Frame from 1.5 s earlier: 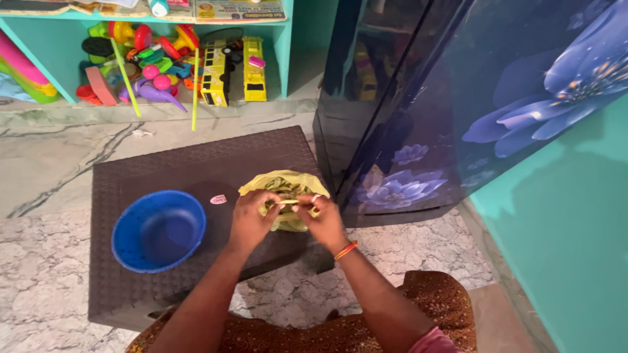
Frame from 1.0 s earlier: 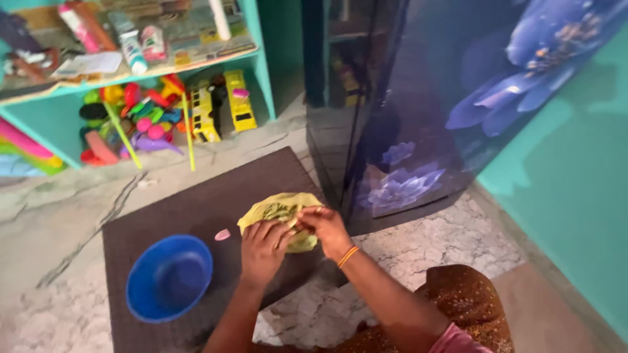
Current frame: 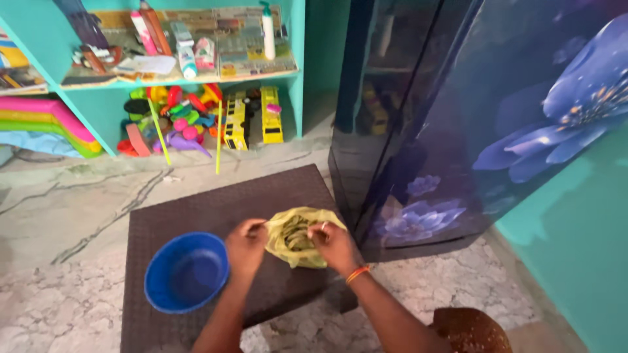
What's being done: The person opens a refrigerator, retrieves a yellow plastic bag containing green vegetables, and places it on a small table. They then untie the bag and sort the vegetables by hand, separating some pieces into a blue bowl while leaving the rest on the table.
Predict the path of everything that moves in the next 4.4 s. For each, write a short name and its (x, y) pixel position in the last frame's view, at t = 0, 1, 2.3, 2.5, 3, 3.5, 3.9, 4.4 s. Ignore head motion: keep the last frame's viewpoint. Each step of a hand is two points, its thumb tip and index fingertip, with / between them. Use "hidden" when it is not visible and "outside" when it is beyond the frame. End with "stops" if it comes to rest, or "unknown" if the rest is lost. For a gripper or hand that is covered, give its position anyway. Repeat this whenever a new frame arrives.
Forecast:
yellow plastic bag of beans: (302, 236) (302, 236) (302, 236) (302, 236) (302, 236) (306, 236) (315, 238) (316, 236)
curved brown bean pod: (263, 226) (256, 230) (248, 240) (247, 243) (250, 231) stops
left hand: (263, 227)/(263, 221) (248, 235)/(248, 234) (234, 226)/(231, 231) (233, 232)/(236, 232) (247, 221)/(239, 213) (289, 240)/(267, 234) (310, 259)/(281, 243) (310, 263)/(302, 233)
right hand: (314, 236)/(312, 234) (312, 236)/(313, 233) (310, 234)/(310, 231) (311, 236)/(310, 231) (312, 236)/(312, 230) (325, 238)/(337, 235) (340, 235)/(345, 223) (324, 245)/(322, 235)

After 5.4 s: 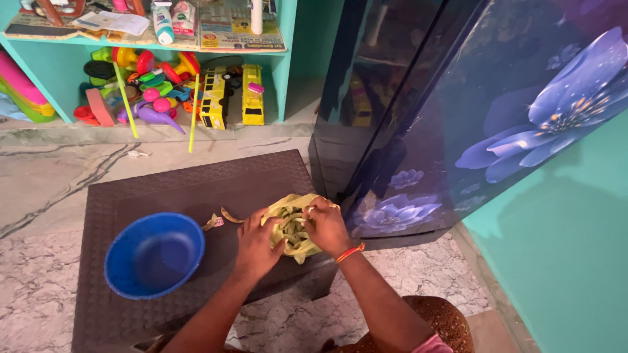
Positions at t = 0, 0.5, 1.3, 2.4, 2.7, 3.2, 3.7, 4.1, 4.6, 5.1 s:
withered yellowish bean pod: (210, 223) (210, 223) (210, 223) (210, 223) (210, 223) (229, 215) (226, 216) (227, 226) stops
pale green bean pod: hidden hidden (292, 220) (282, 216) (289, 211) (301, 213) (293, 215) (256, 213) (254, 211) (281, 224)
left hand: (283, 242)/(280, 221) (282, 237)/(280, 222) (288, 229)/(286, 222) (284, 230)/(285, 227) (246, 228)/(227, 203) (242, 235)/(233, 213) (240, 230)/(233, 209) (223, 210)/(223, 204) (258, 217)/(259, 215) (283, 227)/(284, 227)
right hand: (304, 223)/(307, 218) (310, 216)/(315, 210) (302, 214)/(303, 213) (286, 221)/(286, 218) (292, 217)/(293, 214) (305, 219)/(306, 216) (297, 222)/(298, 218) (263, 218)/(261, 214) (261, 216)/(263, 209) (319, 217)/(314, 207)

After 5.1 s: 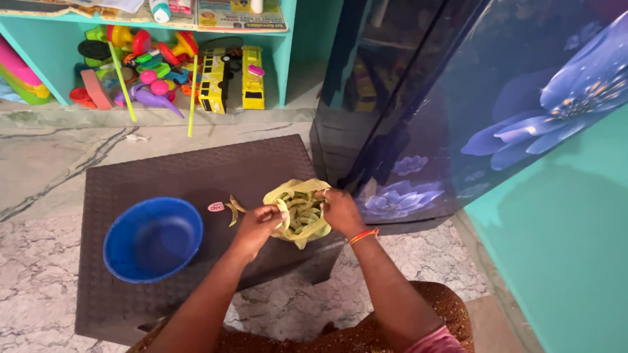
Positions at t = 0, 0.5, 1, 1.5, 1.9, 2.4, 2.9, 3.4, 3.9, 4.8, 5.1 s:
pale green bean pod: (284, 212) (277, 212) (274, 207) (273, 207) (274, 207) (275, 207) (276, 209) (299, 235) (304, 262) (290, 247) (282, 227)
left hand: (285, 215)/(286, 215) (279, 213)/(279, 212) (276, 209)/(277, 210) (274, 210)/(274, 210) (274, 210)/(276, 211) (276, 209)/(278, 210) (277, 212)/(279, 209) (299, 242)/(296, 235) (298, 270)/(299, 260) (288, 257)/(284, 246) (282, 229)/(277, 228)
right hand: (322, 204)/(316, 195) (311, 210)/(309, 193) (295, 221)/(295, 188) (291, 220)/(288, 192) (300, 199)/(299, 186) (306, 195)/(308, 187) (308, 183)/(304, 183) (329, 221)/(333, 213) (328, 235)/(339, 221) (292, 221)/(304, 200) (299, 221)/(304, 202)

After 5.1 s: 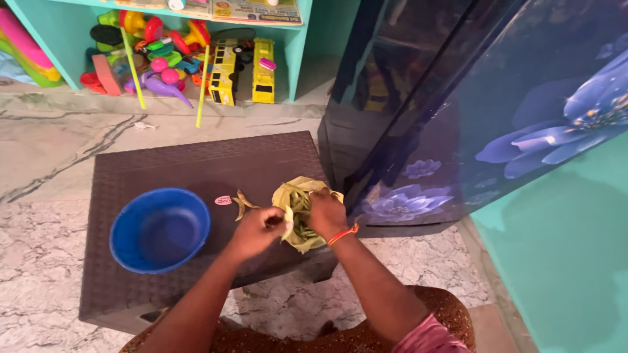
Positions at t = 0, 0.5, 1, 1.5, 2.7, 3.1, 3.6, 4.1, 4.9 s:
pale green bean pod: (289, 223) (228, 192) (235, 197) (226, 195) (241, 192) (238, 200) hidden hidden hidden
handful of green bean pods: hidden hidden (332, 183) (330, 182) (282, 184) (255, 185) (244, 194) (240, 192) (240, 192)
left hand: (289, 225)/(284, 223) (231, 191)/(225, 191) (237, 194)/(232, 194) (230, 195)/(226, 195) (245, 199)/(242, 195) (233, 188)/(237, 183) (234, 189)/(239, 187) (256, 196)/(248, 182) (281, 217)/(269, 207)
right hand: (305, 217)/(312, 198) (312, 208)/(321, 195) (321, 193)/(321, 187) (320, 187)/(320, 182) (288, 178)/(286, 177) (256, 183)/(255, 181) (257, 167)/(252, 178) (317, 188)/(314, 191) (283, 212)/(298, 180)

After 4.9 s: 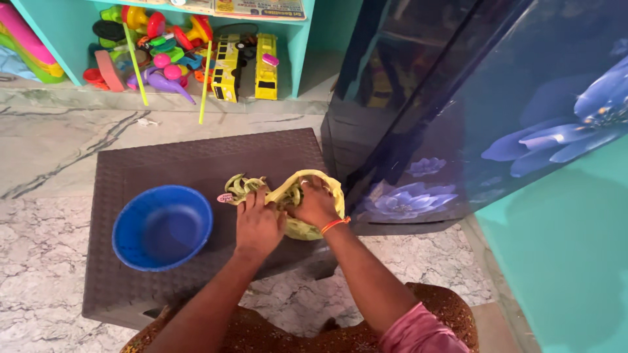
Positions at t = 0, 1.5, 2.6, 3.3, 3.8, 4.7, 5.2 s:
curved brown bean pod: hidden hidden hidden hidden (205, 192) (185, 239) (185, 239)
handful of green bean pods: hidden (315, 176) (297, 173) (315, 177) (315, 182) (283, 184) (275, 179)
left hand: (284, 216)/(272, 205) (284, 215)/(283, 205) (279, 197)/(279, 193) (273, 199)/(271, 187) (208, 195)/(204, 179) (268, 195)/(265, 187) (251, 186)/(247, 179)
right hand: (286, 210)/(301, 178) (311, 181)/(312, 175) (300, 164)/(298, 165) (322, 171)/(317, 171) (322, 174)/(316, 175) (288, 174)/(283, 176) (285, 168)/(281, 171)

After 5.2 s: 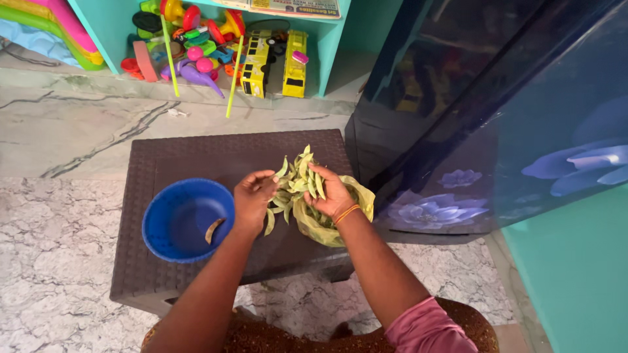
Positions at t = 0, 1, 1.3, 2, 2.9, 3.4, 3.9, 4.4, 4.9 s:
handful of green bean pods: (303, 176) (302, 179) (286, 182) stops
left hand: (277, 181)/(274, 174) (272, 183)/(267, 174) (268, 183)/(263, 173) (279, 187)/(280, 176) (297, 230)/(297, 227) (293, 228)/(293, 224) (295, 234)/(296, 230) stops
right hand: (311, 165)/(307, 168) (305, 163)/(299, 168) (304, 155)/(288, 169) (335, 189)/(332, 188) (318, 216)/(322, 194) (313, 209)/(314, 194) (325, 220)/(320, 205) (317, 232)/(316, 210) (319, 231)/(316, 206)

